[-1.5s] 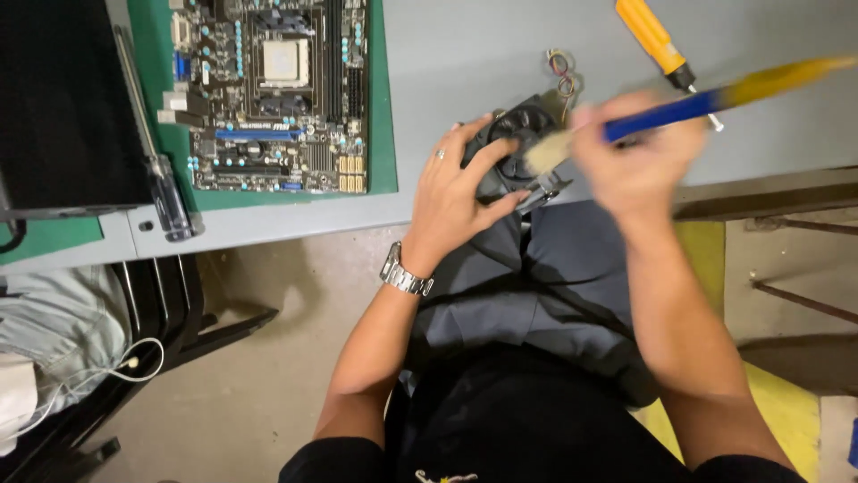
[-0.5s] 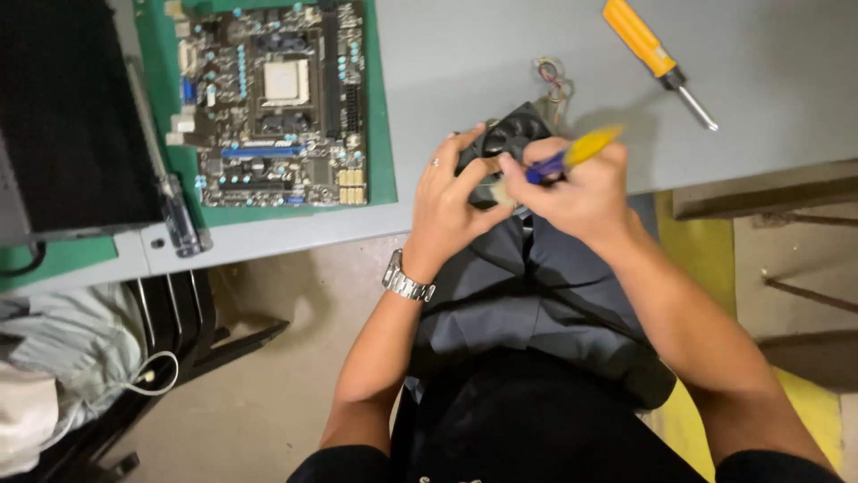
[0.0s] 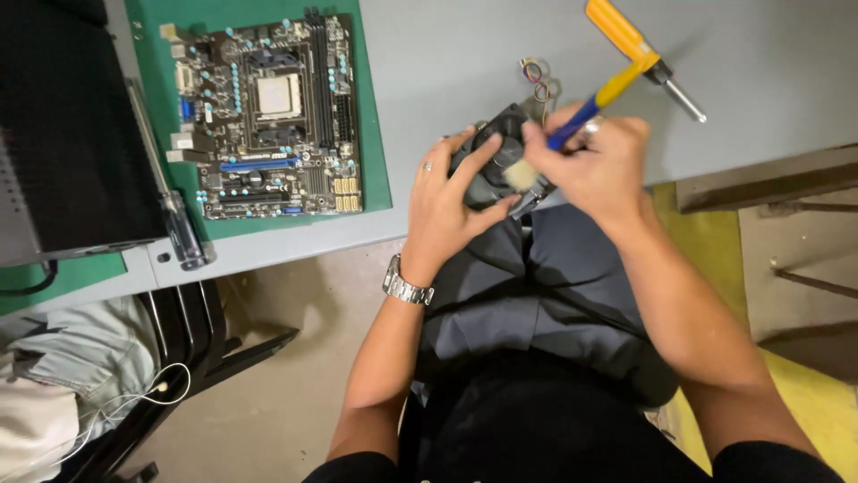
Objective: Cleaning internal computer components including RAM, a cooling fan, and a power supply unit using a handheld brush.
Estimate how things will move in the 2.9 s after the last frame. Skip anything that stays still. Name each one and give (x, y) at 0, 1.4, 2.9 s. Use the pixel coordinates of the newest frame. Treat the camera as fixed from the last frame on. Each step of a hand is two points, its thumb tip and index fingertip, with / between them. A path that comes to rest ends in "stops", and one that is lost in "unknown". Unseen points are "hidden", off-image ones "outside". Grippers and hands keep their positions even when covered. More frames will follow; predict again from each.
black CPU cooling fan: (504, 156) (506, 154) (437, 102)
blue and yellow paintbrush: (576, 123) (641, 128) (628, 120)
left hand: (517, 194)/(495, 141) (514, 191)/(490, 154) (440, 149)/(402, 52)
right hand: (533, 118)/(554, 132) (566, 119)/(579, 126) (599, 101)/(603, 75)

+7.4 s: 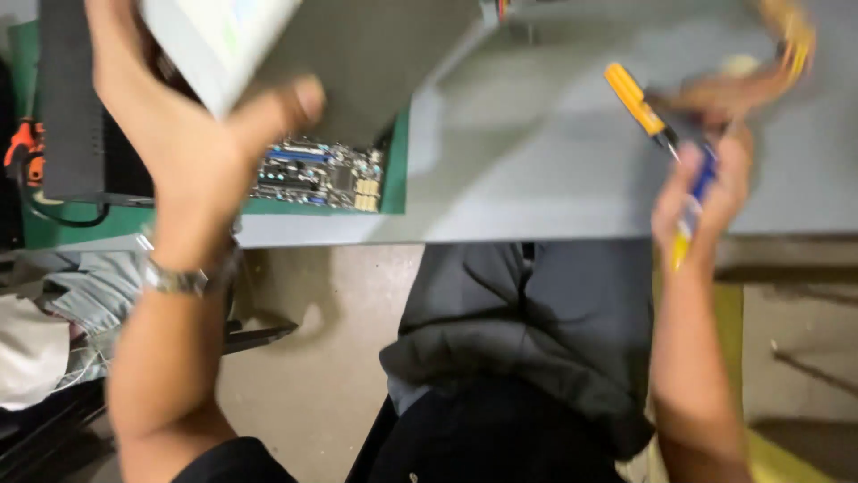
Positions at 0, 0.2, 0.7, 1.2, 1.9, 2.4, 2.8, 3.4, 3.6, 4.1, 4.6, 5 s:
blue and yellow paintbrush: (705, 172) (682, 158) outside (732, 154) (586, 105) (550, 144) (622, 209) (615, 258) (742, 196) (810, 294) (686, 284) (743, 284)
grey power supply unit with cables: (315, 54) (430, 142) (600, 187) (599, 187) (604, 182) (627, 174) (607, 186) (613, 186) (609, 184) (601, 209) (588, 218) (567, 237)
yellow-handled screwdriver: (649, 118) (655, 110) (705, 126) stops
left hand: (319, 81)/outside (406, 219)/(338, 109) (542, 244)/(526, 133) (566, 246)/(522, 149) (563, 248)/(514, 150) (560, 240)/(530, 163) (559, 246)/(513, 152) (566, 249)/(511, 152) (565, 254)/(512, 153) (554, 267)/(534, 161) (548, 276)/(554, 167) (528, 300)/(466, 165)
right hand: (693, 152)/(705, 129) (686, 157)/(663, 123) outside (704, 166)/(701, 166) (529, 135)/(535, 146) (499, 175)/(492, 173) (662, 255)/(652, 245) (562, 252)/(572, 225) (695, 191)/(696, 189) (777, 259)/(813, 227) (657, 239)/(666, 218) (722, 252)/(742, 224)

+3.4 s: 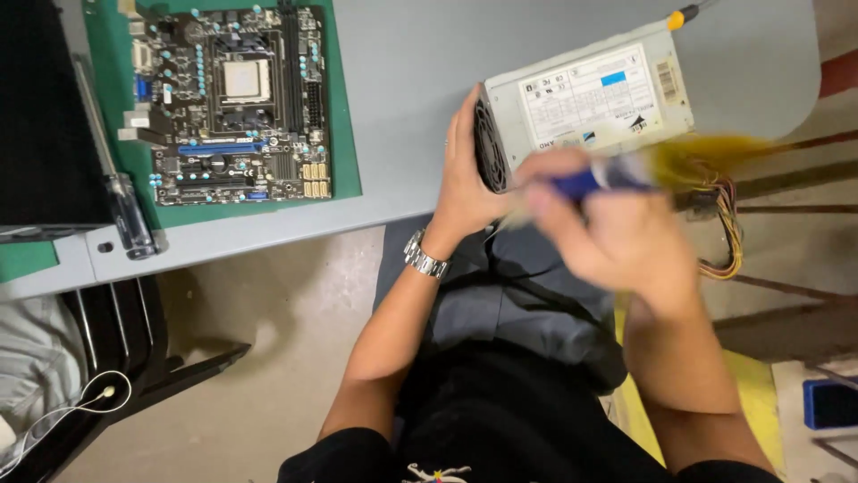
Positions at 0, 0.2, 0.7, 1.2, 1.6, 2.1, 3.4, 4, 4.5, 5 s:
blue and yellow paintbrush: (610, 174) (722, 88) (793, 171) (659, 196) (718, 181) (724, 205) (759, 133) (711, 168) (818, 199) (758, 172)
grey power supply unit with cables: (585, 107) (580, 107) (591, 124) (566, 144) (562, 159) (547, 170) (582, 150) (596, 137) stops
left hand: (544, 183)/(475, 88) (542, 189)/(476, 89) (544, 199)/(519, 80) (540, 209)/(538, 86) (532, 234)/(442, 98) (521, 239)/(464, 134) (557, 216)/(496, 114) (574, 213)/(505, 113) stops
right hand: (557, 178)/(559, 151) (678, 91)/(673, 92) (763, 143)/(788, 107) (627, 158)/(631, 136) (697, 154)/(706, 126) (676, 182)/(653, 190) (682, 117)/(702, 172) (649, 159)/(643, 179) (776, 176)/(780, 149) (672, 158)/(687, 158)

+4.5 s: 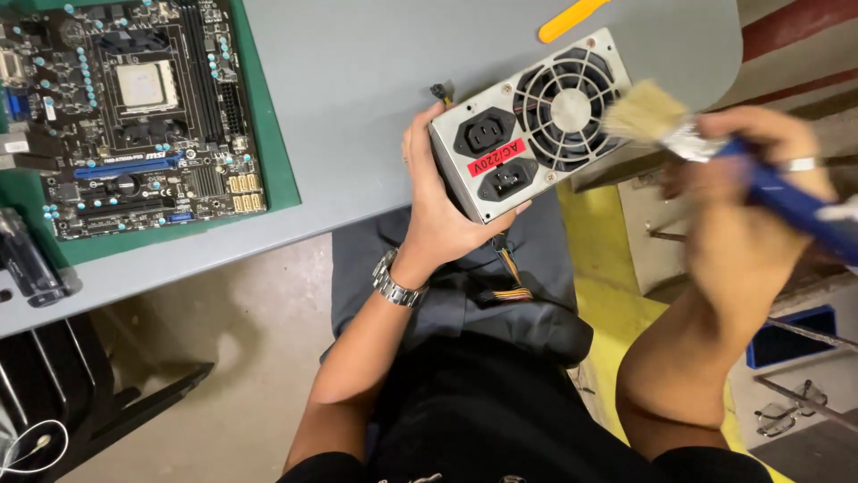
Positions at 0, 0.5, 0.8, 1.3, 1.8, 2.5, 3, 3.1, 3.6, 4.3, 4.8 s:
blue and yellow paintbrush: (757, 177) (700, 154) (693, 155) (652, 175) (710, 128) (694, 153) (682, 177) (686, 154) (710, 134) (694, 184) (651, 205)
grey power supply unit with cables: (532, 127) (536, 125) (537, 126) (540, 124) (557, 121) (560, 124) (566, 123) stops
left hand: (525, 203)/(439, 107) (525, 202)/(439, 110) (527, 200)/(440, 109) (526, 202)/(445, 112) (540, 199)/(464, 111) (545, 201)/(469, 113) (548, 202)/(473, 113) (550, 197)/(473, 110) (548, 196)/(471, 114) (550, 201)/(467, 108) (547, 213)/(464, 106)
right hand: (717, 157)/(718, 127) (616, 145)/(630, 142) (608, 153)/(621, 147) (580, 165)/(594, 161) (632, 142)/(635, 157) (627, 144)/(616, 156) (612, 162)/(617, 160) (623, 146)/(626, 148) (633, 137)/(629, 161) (624, 156)/(626, 166) (553, 186)/(559, 185)

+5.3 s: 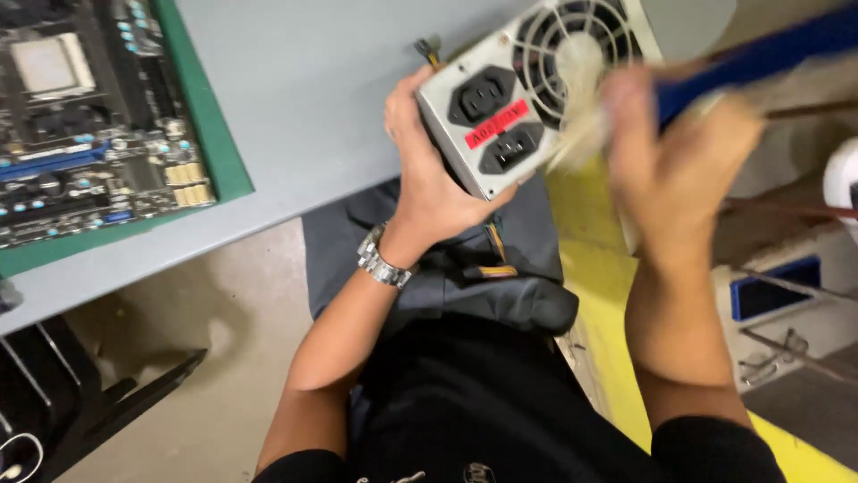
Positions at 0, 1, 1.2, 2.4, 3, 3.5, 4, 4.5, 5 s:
blue and yellow paintbrush: (704, 86) (691, 108) (746, 49) (669, 28) (621, 47) (666, 5) outside outside (823, 59)
grey power supply unit with cables: (536, 90) (542, 91) (538, 91) (531, 83) (534, 95) (536, 104) (551, 97) (558, 86) (550, 89)
left hand: (523, 175)/(431, 77) (525, 171)/(429, 72) (527, 171)/(432, 73) (526, 172)/(436, 68) (524, 178)/(438, 76) (525, 177)/(436, 67) (526, 180)/(450, 64) (528, 177)/(453, 52) (525, 178)/(450, 52)
right hand: (625, 76)/(626, 86) (605, 93)/(599, 103) (716, 13)/(728, 94) (563, 104)/(563, 125) (559, 53)/(600, 57) outside outside outside (726, 55)/(723, 78)

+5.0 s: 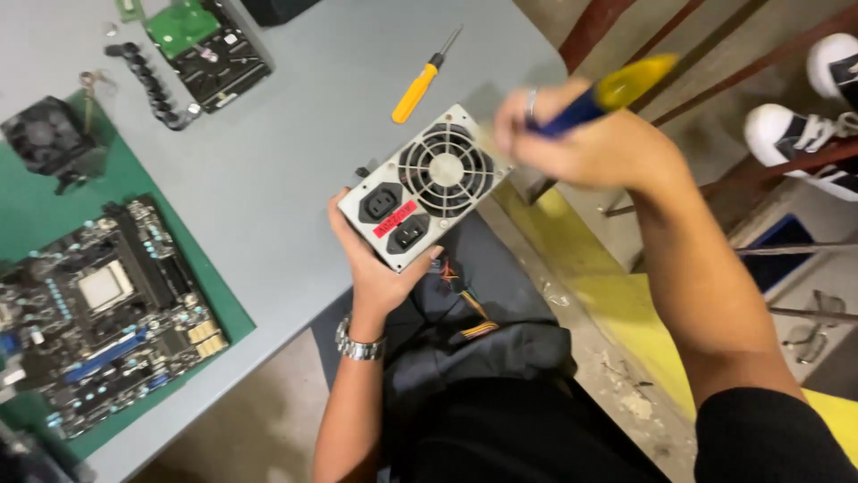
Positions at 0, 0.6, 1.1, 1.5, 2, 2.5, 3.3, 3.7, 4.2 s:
blue and yellow paintbrush: (570, 115) (598, 198) (573, 289) (576, 249) (520, 278) (508, 285) (507, 262) (596, 179) (656, 236)
grey power supply unit with cables: (425, 188) (436, 170) (438, 171) (440, 165) (436, 162) (425, 177) (431, 168) (452, 185) (521, 241)
left hand: (434, 251)/(350, 190) (440, 239)/(341, 180) (437, 239)/(341, 174) (447, 229)/(343, 169) (387, 261)/(345, 170) (387, 263)/(374, 207) (429, 252)/(345, 174) (455, 250)/(383, 183) (473, 318)/(462, 268)
right hand: (511, 134)/(523, 145) (501, 192)/(501, 187) (531, 245)/(527, 233) (538, 211)/(531, 204) (490, 241)/(484, 235) (471, 261)/(464, 257) (479, 240)/(473, 236) (581, 154)/(567, 139) (661, 254)/(626, 187)

